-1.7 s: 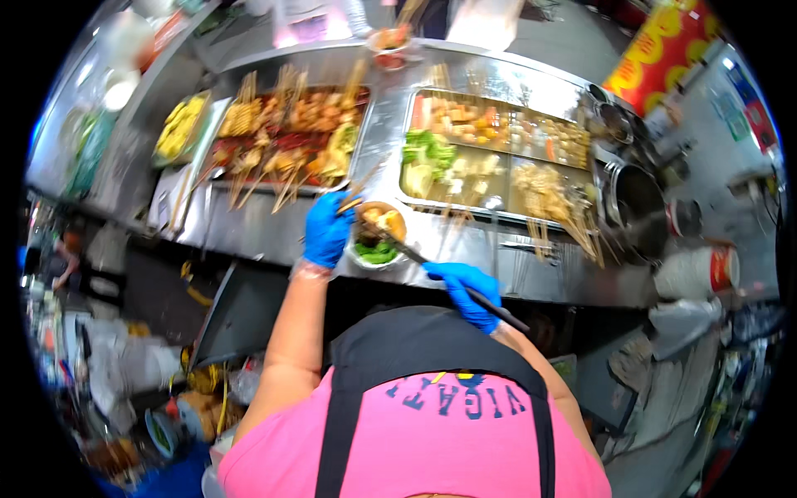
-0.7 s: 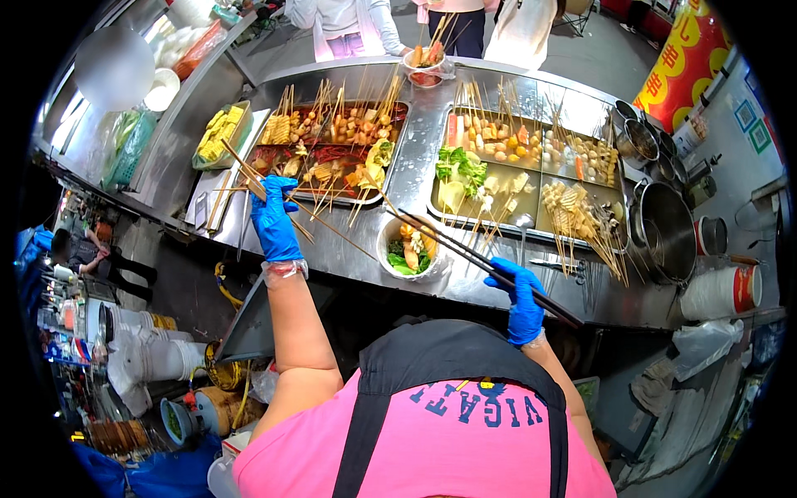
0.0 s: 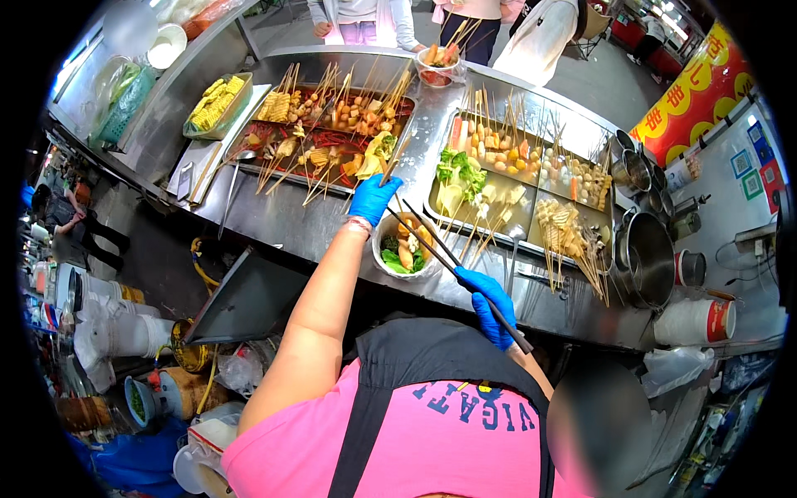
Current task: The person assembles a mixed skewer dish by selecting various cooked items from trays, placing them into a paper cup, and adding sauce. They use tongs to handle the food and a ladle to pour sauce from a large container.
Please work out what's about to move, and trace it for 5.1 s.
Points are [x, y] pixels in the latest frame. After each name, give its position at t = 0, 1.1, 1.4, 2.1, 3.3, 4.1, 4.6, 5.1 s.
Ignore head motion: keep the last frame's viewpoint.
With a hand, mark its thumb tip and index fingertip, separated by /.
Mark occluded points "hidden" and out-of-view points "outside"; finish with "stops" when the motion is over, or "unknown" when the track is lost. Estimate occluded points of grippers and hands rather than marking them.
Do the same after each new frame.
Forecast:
long black chopstick tongs: [461, 273] [474, 275] [480, 275] [502, 277] [539, 285] [581, 272] [630, 306] [611, 277]
bunch of bare bamboo skewers: [384, 177] [278, 215] [271, 221] [237, 265] hidden hidden hidden hidden
left hand: [398, 182]/[395, 182] [253, 184]/[273, 181] [234, 205]/[250, 202] [208, 252]/[217, 248] [325, 257]/[328, 258] [316, 274]/[310, 270] [340, 293]/[339, 286] [360, 268]/[361, 262]
right hand: [476, 296]/[468, 276] [528, 287]/[506, 289] [530, 289]/[515, 298] [536, 272]/[517, 283] [601, 304]/[579, 304] [632, 306]/[615, 293] [622, 331]/[627, 331] [617, 318]/[619, 314]

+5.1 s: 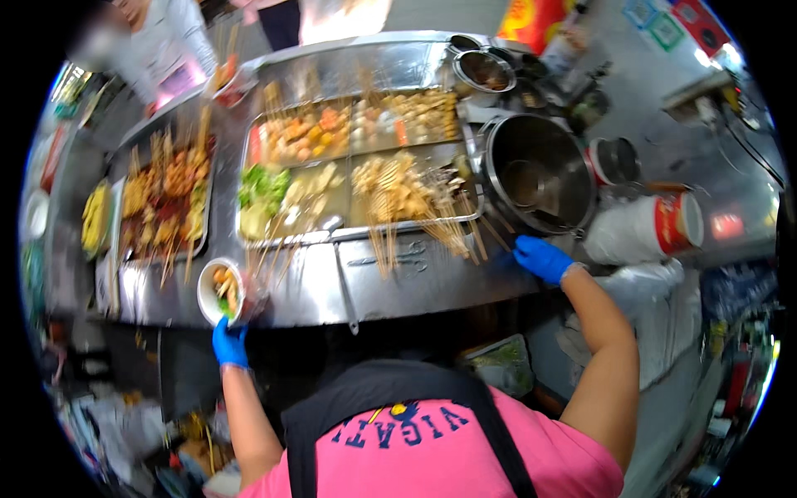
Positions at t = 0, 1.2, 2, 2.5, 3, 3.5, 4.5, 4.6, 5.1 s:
paper cup with greens and sausage: [228, 293] [232, 331] [242, 331] [234, 333] [239, 338] [239, 345] [247, 345] stops
metal scissors: [391, 259] [427, 302] [261, 332] [256, 314] [257, 339] [251, 324] [236, 338] stops
left hand: [224, 318]/[227, 309] [255, 353]/[244, 324] [265, 352]/[244, 315] [264, 358]/[239, 312] [260, 363]/[246, 324] [268, 368]/[238, 323] [262, 367]/[248, 330] stops
right hand: [521, 259]/[523, 252] [454, 322]/[453, 308] [302, 354]/[318, 317] [295, 332]/[311, 288] [310, 352]/[310, 305] [297, 337]/[297, 282] [282, 345]/[292, 319] [281, 346]/[291, 318] [279, 341]/[284, 325]

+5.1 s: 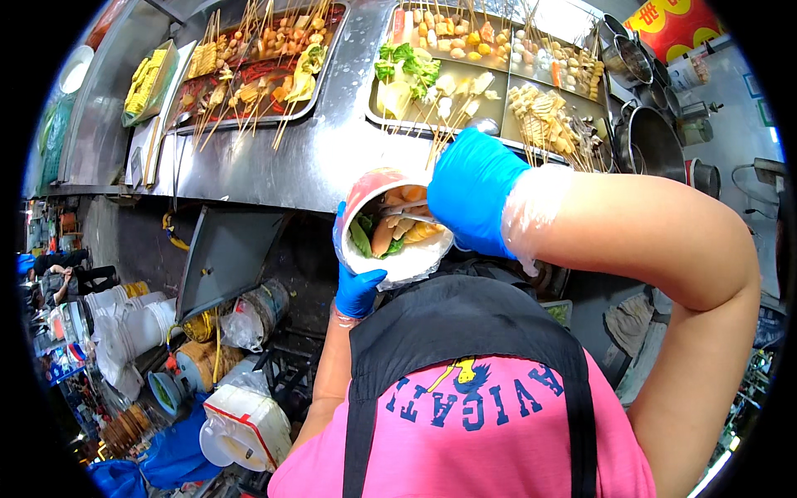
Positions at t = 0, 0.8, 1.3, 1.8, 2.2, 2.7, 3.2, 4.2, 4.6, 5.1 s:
paper cup with greens and sausage: [394, 228] [395, 212] [395, 218] [399, 223] [400, 224] [401, 226] [408, 232] [378, 186] [385, 190] [398, 107]
metal scissors: [413, 214] [432, 235] [441, 232] [437, 240] [443, 253] [463, 250] [447, 246] [579, 210] [587, 202] [587, 202]
long steel ladle with flat handle: [484, 170] [484, 170] [484, 170] [484, 170] [484, 170] [484, 170] [484, 170] [484, 170] [471, 170] [513, 136]
left hand: [384, 269]/[355, 220] [384, 256]/[345, 211] [392, 261]/[338, 202] [392, 268]/[344, 201] unknown
right hand: [472, 229]/[476, 211] [455, 282]/[505, 272] [447, 250]/[491, 273] [445, 259]/[477, 273] [482, 291]/[498, 269] [480, 280]/[519, 273] [477, 269]/[499, 267] [576, 234]/[577, 234] [456, 216]/[456, 211] [518, 147]/[514, 144]

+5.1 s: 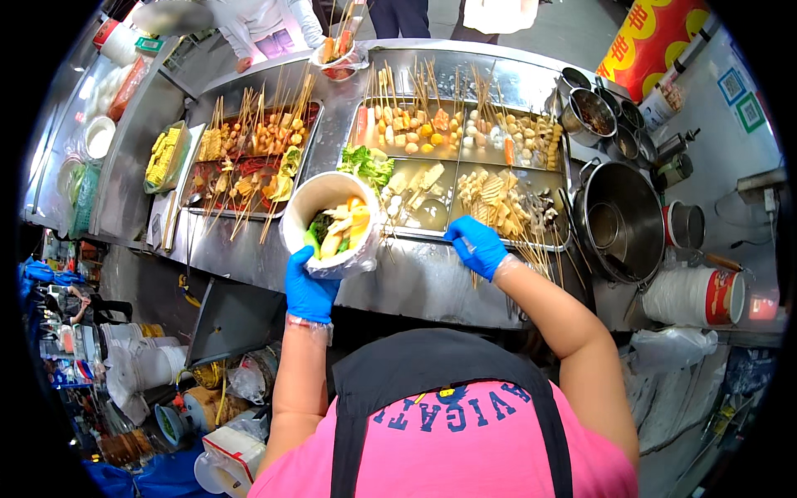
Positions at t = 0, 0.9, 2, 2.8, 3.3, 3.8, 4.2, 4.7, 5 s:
paper cup with greens and sausage: [333, 224] [411, 187] [354, 186] [394, 182] [359, 180] [363, 184] [409, 192] [371, 183] [359, 184]
long steel ladle with flat handle: [446, 232] [470, 173] [479, 203] [469, 183] [450, 219] [493, 179] [467, 176] [456, 234] [457, 220]
left hand: [306, 248]/[322, 226] [386, 192]/[399, 185] [331, 198]/[342, 187] [372, 194]/[383, 185] [339, 194]/[348, 182] [343, 195]/[354, 185] [384, 197]/[398, 191] [350, 198]/[363, 185] [337, 199]/[352, 186]
right hand: [456, 240]/[451, 237] [482, 189]/[477, 186] [489, 205]/[488, 203] [476, 231]/[471, 221] [464, 237]/[459, 234] [503, 182]/[503, 179] [481, 196]/[473, 190] [467, 250]/[461, 246] [469, 228]/[464, 226]

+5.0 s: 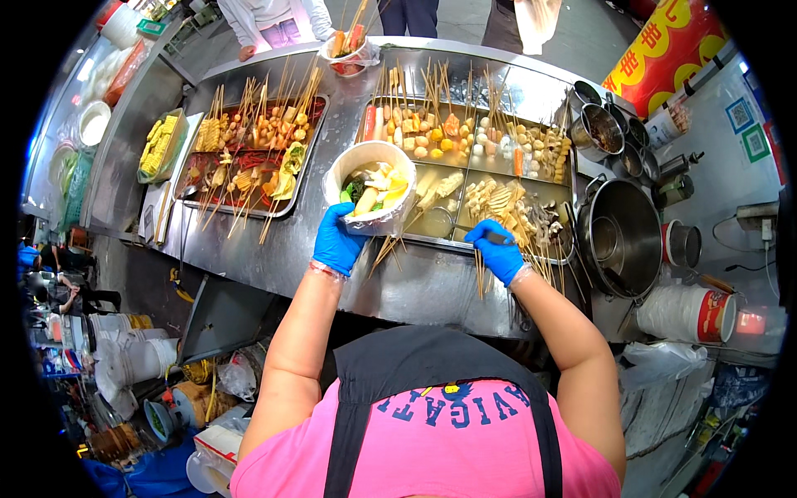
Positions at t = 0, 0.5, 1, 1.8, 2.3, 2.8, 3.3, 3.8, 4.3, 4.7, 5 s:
paper cup with greens and sausage: [371, 188] [384, 191] [449, 181] [478, 62] [537, 60] [519, 68] [526, 70] stops
paper cup with sausages and red crab stick: [347, 52] [347, 52] [347, 52] [347, 52] [347, 52] [347, 52] [347, 52] [358, 62] [329, 27] [268, 141] [276, 269]
long steel ladle with flat handle: [468, 230] [525, 182] [495, 197] [446, 276] [442, 266] stops
small bunch of bamboo skewers: [357, 14] [357, 14] [357, 14] [357, 14] [357, 14] [357, 14] [357, 14] [371, 21] outside [245, 72] [251, 206]
left hand: [349, 204]/[363, 189] [365, 204]/[376, 192] [426, 190]/[437, 184] [466, 67]/[474, 63] [531, 62]/[533, 63] [518, 67]/[508, 70] [431, 19]/[413, 19] [333, 70]/[334, 77] [305, 40]/[312, 41] [231, 156]/[241, 154] [250, 288]/[257, 281]
right hand: [478, 239]/[474, 236] [536, 189]/[539, 184] [506, 246]/[501, 238] [444, 317]/[447, 314] [479, 382]/[475, 371] [476, 411]/[480, 400] [507, 388]/[508, 376] [515, 392]/[515, 381] [536, 382]/[535, 374] [595, 318]/[591, 308] [593, 310]/[587, 297]

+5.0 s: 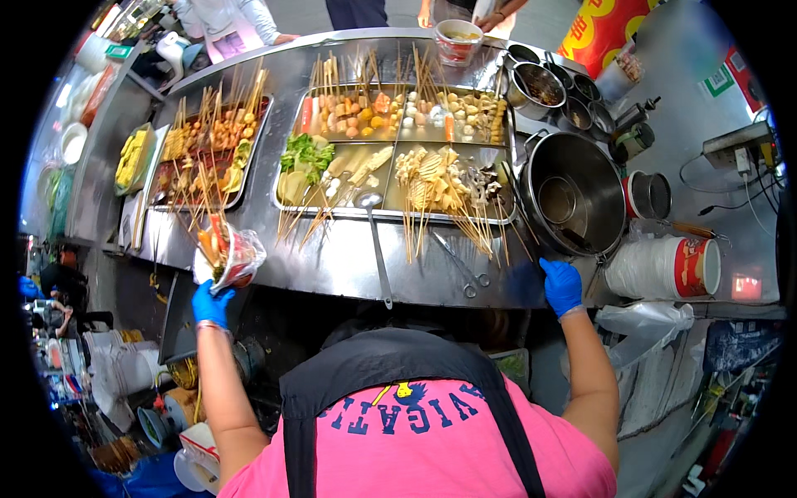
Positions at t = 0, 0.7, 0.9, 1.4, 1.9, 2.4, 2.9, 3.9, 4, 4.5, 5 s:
paper cup with sausages and red crab stick: [229, 258] [241, 246] stops
long black chopstick tongs: [526, 222] [546, 274] [474, 292] [292, 294] [302, 278] [268, 247] [273, 258] [271, 264] [275, 259] [303, 249] [303, 274]
small bunch of bamboo skewers: [205, 203] [205, 209] [205, 209] [219, 184] [164, 196] [193, 194] [193, 207] [161, 207] [144, 200] [232, 175] [188, 172]
left hand: [208, 278]/[215, 272] [223, 255]/[202, 256] [244, 205]/[231, 189] [210, 196]/[221, 193] [147, 201]/[151, 192] [193, 205]/[197, 208] [193, 209]/[194, 212] [146, 193]/[149, 202] [129, 191]/[135, 199] [224, 186]/[224, 172] [177, 172]/[185, 176]
right hand: [551, 273]/[542, 259] [535, 298]/[537, 293] [458, 298]/[455, 295] [284, 300]/[278, 289] [297, 279]/[290, 273] [258, 246]/[252, 244] [265, 259]/[258, 259] [264, 266]/[256, 265] [270, 258]/[264, 259] [304, 250]/[296, 244] [300, 273]/[290, 270]

